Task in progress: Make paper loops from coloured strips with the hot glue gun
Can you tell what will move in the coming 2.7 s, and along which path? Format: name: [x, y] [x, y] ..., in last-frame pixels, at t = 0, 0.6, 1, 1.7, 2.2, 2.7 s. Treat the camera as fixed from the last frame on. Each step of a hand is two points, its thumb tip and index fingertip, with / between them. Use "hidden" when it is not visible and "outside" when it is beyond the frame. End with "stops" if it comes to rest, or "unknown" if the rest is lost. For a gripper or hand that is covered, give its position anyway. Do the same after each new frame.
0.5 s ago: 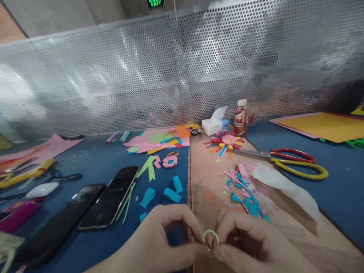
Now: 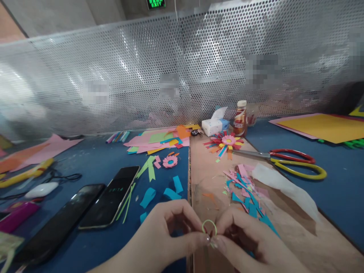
left hand: [209, 239]/[200, 234] [212, 247]/[203, 234] [206, 234]/[198, 227] [206, 235]/[200, 211] [208, 238]/[201, 209] [212, 238]/[207, 237]
right hand: [210, 233]/[216, 241] [212, 235]/[221, 243] [211, 235]/[212, 239] [214, 241]/[210, 251] [218, 243]/[212, 256] [221, 236]/[217, 247]

